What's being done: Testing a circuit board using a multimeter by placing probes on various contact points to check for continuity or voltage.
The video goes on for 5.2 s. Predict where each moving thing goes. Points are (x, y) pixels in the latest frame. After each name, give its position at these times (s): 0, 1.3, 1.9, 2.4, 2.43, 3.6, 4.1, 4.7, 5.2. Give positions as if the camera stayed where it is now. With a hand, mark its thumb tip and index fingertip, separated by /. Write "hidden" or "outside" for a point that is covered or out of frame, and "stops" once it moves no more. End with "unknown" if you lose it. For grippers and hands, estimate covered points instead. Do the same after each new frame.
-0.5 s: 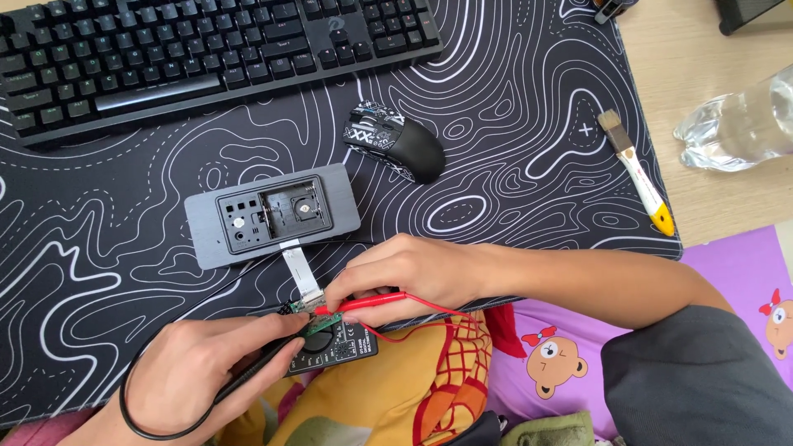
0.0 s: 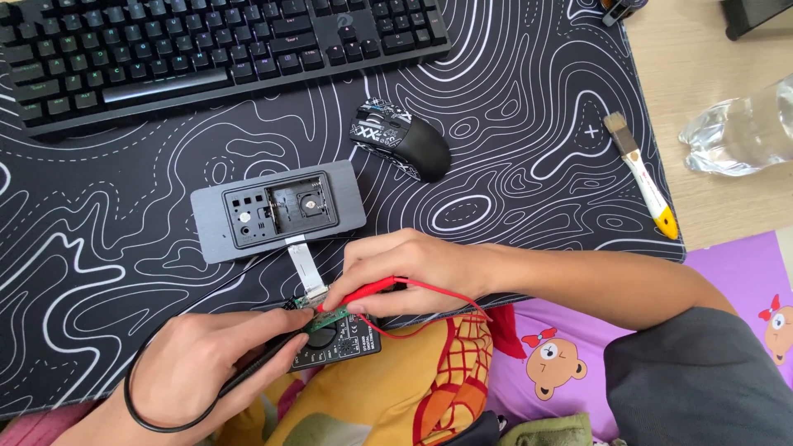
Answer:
left hand: (298, 345)/(313, 320) (297, 346)/(310, 319) (296, 343)/(307, 321) (294, 342)/(306, 322) (294, 343)/(307, 323) (291, 341)/(304, 325) (289, 344)/(305, 323) (293, 340)/(294, 336) (290, 340)/(307, 321)

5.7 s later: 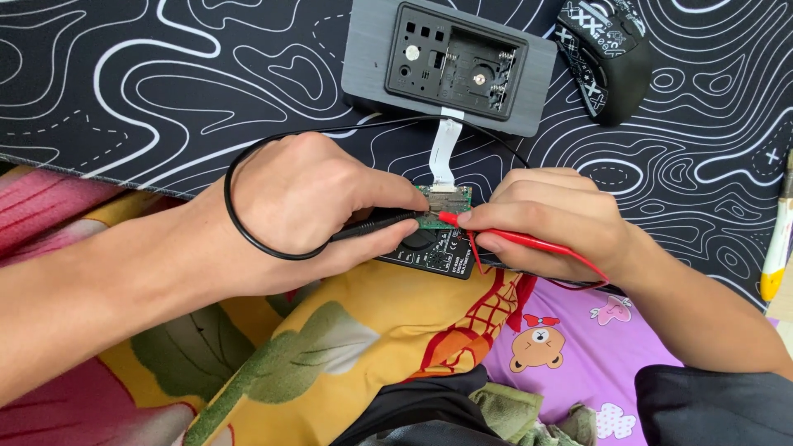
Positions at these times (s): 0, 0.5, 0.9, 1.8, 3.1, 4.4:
red multimeter probe: (496, 233) (499, 237) (501, 240) (491, 239) (492, 241) (528, 181)
black multimeter probe: (370, 225) (370, 225) (371, 225) (367, 225) (371, 225) (217, 66)
left hand: (410, 227)/(426, 217) (409, 225)/(423, 215) (409, 226)/(423, 215) (406, 224)/(425, 213) (410, 227)/(430, 212) (242, 116)/(198, 71)
right hand: (480, 237)/(463, 216) (481, 239)/(468, 223) (482, 240)/(470, 229) (476, 242)/(461, 227) (473, 242)/(462, 227) (557, 163)/(502, 168)

